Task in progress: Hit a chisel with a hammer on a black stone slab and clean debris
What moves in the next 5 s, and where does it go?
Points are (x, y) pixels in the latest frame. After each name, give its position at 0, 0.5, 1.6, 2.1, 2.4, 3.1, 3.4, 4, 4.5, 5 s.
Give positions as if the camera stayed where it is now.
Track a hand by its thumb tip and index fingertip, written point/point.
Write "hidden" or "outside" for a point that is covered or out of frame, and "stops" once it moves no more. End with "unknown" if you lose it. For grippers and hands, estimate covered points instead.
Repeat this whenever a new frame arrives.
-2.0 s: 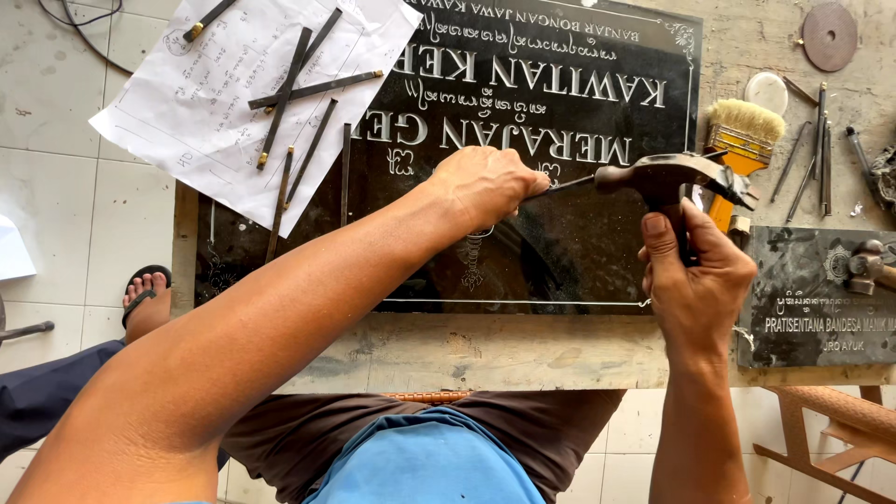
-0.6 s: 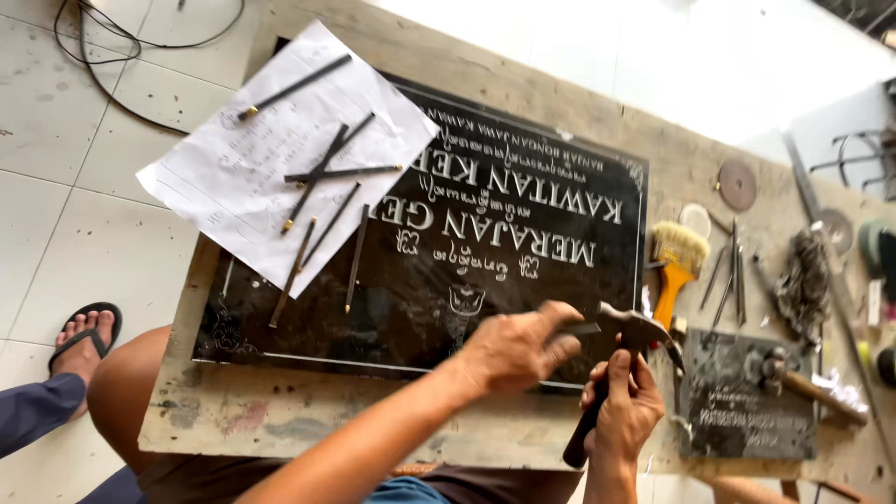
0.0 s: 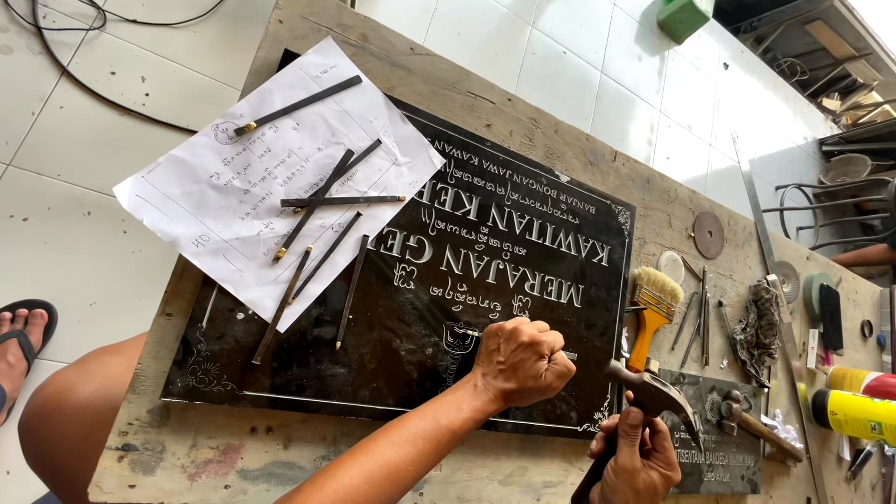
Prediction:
claw hammer with dark handle: (633, 417) (624, 412) (627, 383) (629, 347) (626, 338) (621, 376) (616, 389) (590, 390) (549, 356) (511, 329)
thin dark steel chisel: (521, 346) (513, 343) (507, 335) (513, 323) (512, 318) (511, 334) (514, 339) (441, 299) (461, 333) (456, 344)
left hand: (556, 355)/(537, 363) (555, 355)/(536, 365) (553, 337)/(531, 354) (550, 316)/(534, 333) (545, 311)/(530, 330) (554, 332)/(535, 350) (558, 340)/(535, 359) (434, 277)/(433, 261) (461, 311)/(450, 304) (459, 308)/(450, 316)
right hand: (634, 407)/(628, 398) (628, 400)/(619, 391) (624, 374)/(618, 365) (623, 342)/(617, 338) (619, 331)/(614, 326) (615, 368)/(608, 367) (614, 378)/(608, 370) (585, 385)/(576, 375) (513, 358)/(523, 351) (471, 339)/(477, 303)

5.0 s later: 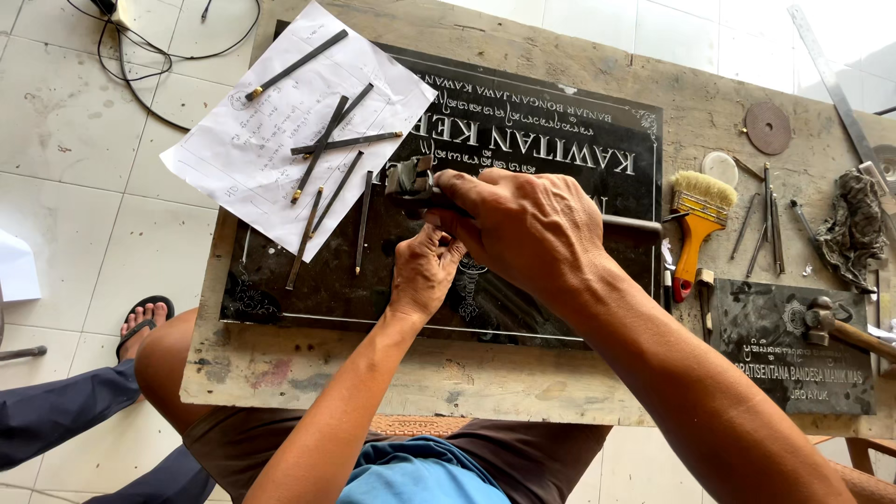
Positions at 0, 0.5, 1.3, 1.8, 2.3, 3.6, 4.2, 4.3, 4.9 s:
claw hammer with dark handle: (476, 203) (486, 243) (542, 246) (607, 303) (607, 297) (512, 266) (483, 231) (482, 228) (475, 196)
thin dark steel chisel: (437, 235) (429, 262) (415, 240) (370, 221) (352, 210) (348, 219) stops
thin dark steel chisel with pointed tip: (363, 223) (363, 223) (363, 223) (363, 223) (363, 223) (421, 292) (413, 261) (415, 258) (424, 235)
left hand: (466, 230)/(458, 239) (450, 257)/(457, 261) (410, 252)/(421, 229) (389, 233)/(377, 199) (341, 219)/(342, 203) (447, 268)/(444, 260) (436, 272)/(437, 284) (434, 261)/(439, 276) (460, 243)/(444, 260)
right hand: (436, 215)/(440, 185) (445, 270)/(451, 249) (507, 255)/(517, 250) (595, 285)/(591, 284) (594, 280)/(587, 281) (474, 292)/(485, 270) (447, 251)/(461, 239) (455, 247)/(465, 232) (438, 211)/(452, 200)

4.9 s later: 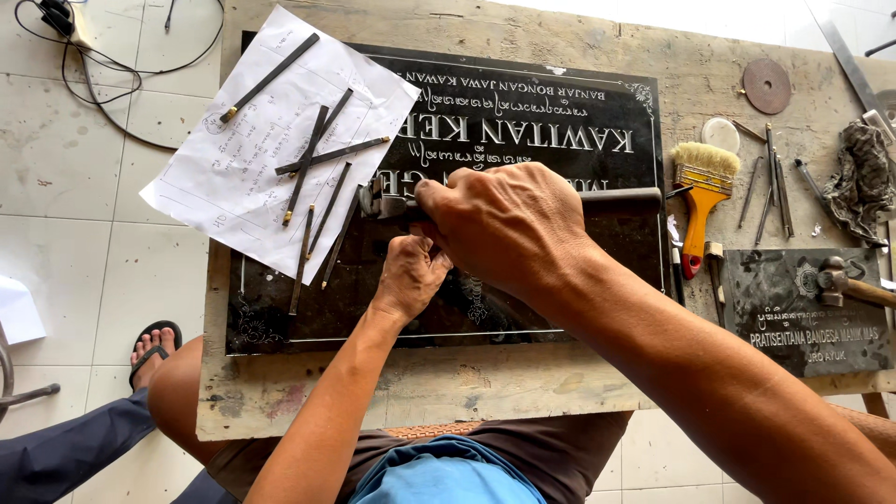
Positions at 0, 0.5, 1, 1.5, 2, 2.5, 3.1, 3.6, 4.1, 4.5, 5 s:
claw hammer with dark handle: (469, 204) (578, 237) (622, 307) (635, 291) (647, 268) (630, 325) (579, 276) (593, 274) (592, 273) (606, 276) (609, 261)
thin dark steel chisel: (342, 235) (342, 235) (342, 235) (342, 235) (342, 235) (342, 235) (342, 235) (342, 235) (334, 204) (327, 220) (446, 237)
thin dark steel chisel with pointed tip: (420, 241) (496, 345) (479, 230) (524, 231) (531, 244) (531, 264) (424, 284) (346, 233) stops
left hand: (457, 245)/(443, 264) (514, 350)/(539, 327) (493, 245)/(490, 224) (477, 226)/(504, 235) (500, 258)/(518, 246) (506, 242)/(505, 263) (434, 292)/(426, 303) (351, 252)/(343, 260) (355, 185)/(350, 168) (361, 223)/(362, 214) (459, 237)/(451, 240)
right hand: (432, 225)/(445, 211) (540, 241)/(544, 217) (614, 310)/(608, 298) (626, 292)/(621, 283) (635, 268)/(633, 258) (610, 326)/(619, 309) (566, 266)/(564, 259) (575, 258)/(573, 264) (575, 257)/(572, 256) (592, 257)/(584, 273) (568, 273)/(588, 265)

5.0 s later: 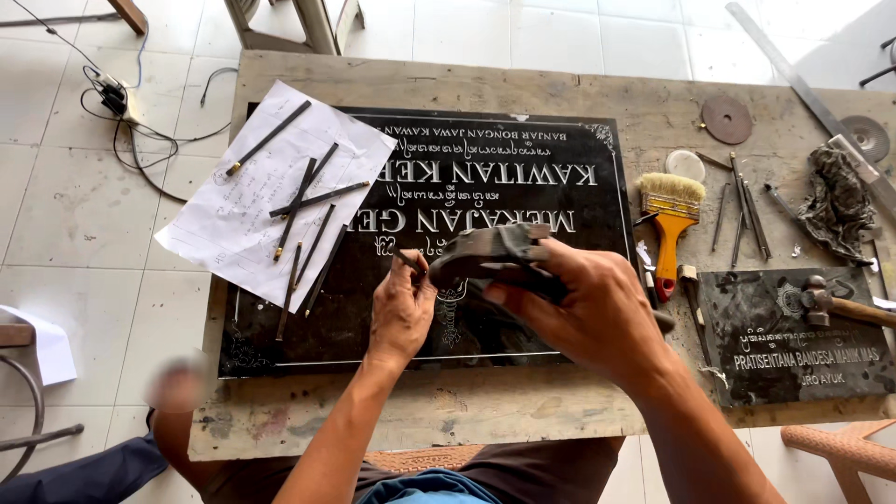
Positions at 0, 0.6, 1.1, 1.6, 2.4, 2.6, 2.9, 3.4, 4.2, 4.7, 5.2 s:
claw hammer with dark handle: (532, 277) (494, 272) (475, 233) (458, 220) (461, 197) (466, 196) (480, 197) (507, 196) (572, 282) (526, 262) (460, 255)
thin dark steel chisel: (417, 269) (420, 290) (417, 277) (417, 266) (425, 255) (432, 256) (437, 254) (452, 252) (429, 273) (415, 287) (414, 292)
left hand: (431, 269)/(425, 271) (440, 283)/(432, 278) (433, 281)/(429, 291) (437, 275)/(425, 279) (450, 266)/(438, 263) (452, 265)/(440, 263) (457, 266)/(441, 260) (465, 268)/(452, 263) (522, 419)/(510, 422) (438, 289)/(428, 291) (430, 285)/(428, 302)
right hand: (496, 289)/(515, 282) (459, 287)/(467, 253) (415, 247)/(452, 230) (404, 233)/(445, 225) (413, 200)/(444, 201) (424, 198)/(449, 202) (437, 196)/(448, 200) (462, 200)/(474, 197) (556, 270)/(554, 278) (495, 278)/(499, 252) (426, 270)/(432, 252)

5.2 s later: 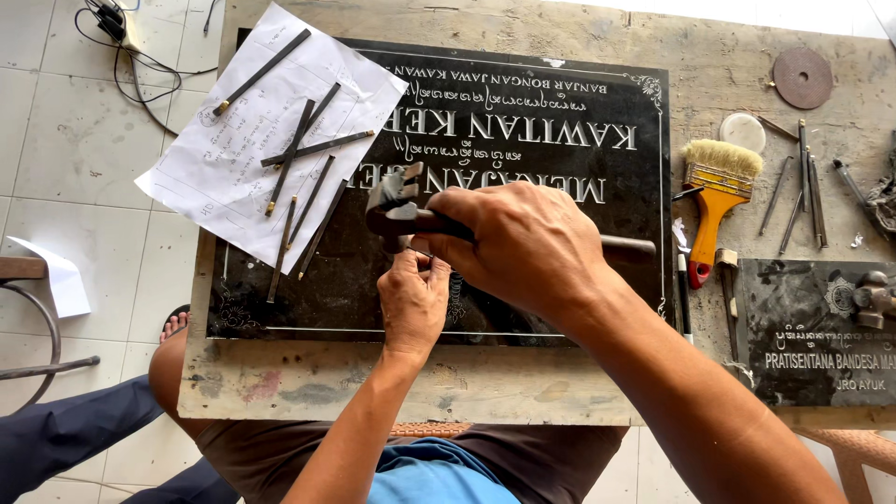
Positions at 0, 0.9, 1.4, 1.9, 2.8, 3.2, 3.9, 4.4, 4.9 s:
claw hammer with dark handle: (469, 228) (454, 192) (481, 173) (532, 167) (539, 201) (449, 231) (469, 185) (528, 165) (617, 268)
thin dark steel chisel: (419, 259) (427, 240) (441, 227) (466, 223) (420, 241) (429, 246) (444, 227) (468, 218) (519, 384)
left hand: (437, 252)/(433, 271) (450, 248)/(437, 239) (462, 241)/(449, 235) (475, 244)/(460, 236) (453, 251)/(435, 244) (454, 256)/(442, 244) (465, 253)/(451, 246) (478, 250)/(469, 241) (512, 397)/(558, 359)
right hand: (428, 245)/(437, 223) (392, 199)/(429, 187) (438, 174)/(449, 170) (486, 169)/(494, 158) (510, 208)/(516, 173) (403, 236)/(416, 200) (426, 185)/(436, 164) (477, 170)/(497, 156) (599, 265)/(595, 287)

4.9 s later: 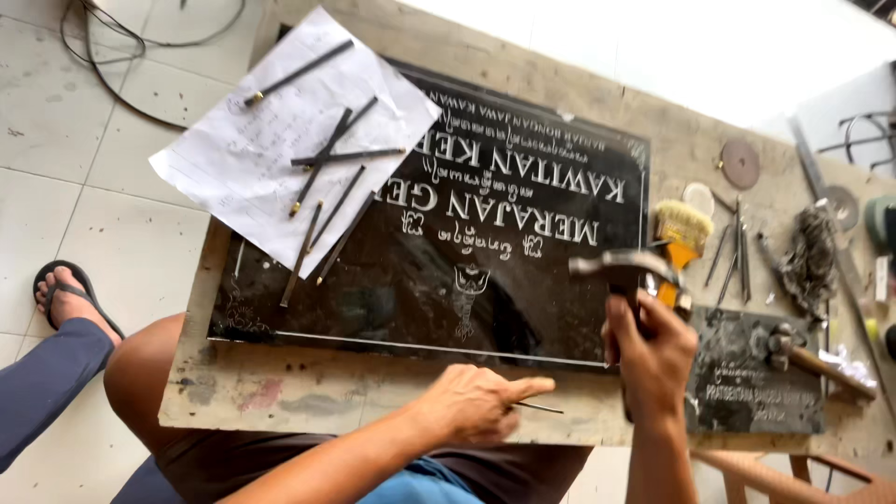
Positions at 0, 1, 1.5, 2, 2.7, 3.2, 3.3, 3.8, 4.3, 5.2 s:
claw hammer with dark handle: (627, 305) (633, 401) (623, 384) (621, 399) (622, 358) (630, 331) (631, 326) (628, 271) (609, 231) (636, 260)
thin dark steel chisel: (518, 403) (524, 320) (520, 317) (519, 316) (523, 301) (526, 289) (527, 286) (518, 265) (509, 250) (482, 284)
left hand: (514, 415)/(553, 382) (547, 337)/(525, 338) (548, 336)/(527, 341) (549, 332)/(525, 338) (554, 307)/(531, 319) (555, 288)/(537, 306) (556, 285)/(538, 303) (540, 260)/(530, 279) (527, 243)/(525, 259) (495, 267)/(470, 297)
right hand: (612, 301)/(606, 320) (621, 385)/(607, 401) (619, 371)/(604, 382) (606, 385)/(616, 364) (614, 345)/(602, 356) (623, 323)/(617, 326) (619, 319)/(613, 323) (619, 267)/(614, 268) (587, 226)/(591, 225) (625, 251)/(620, 259)

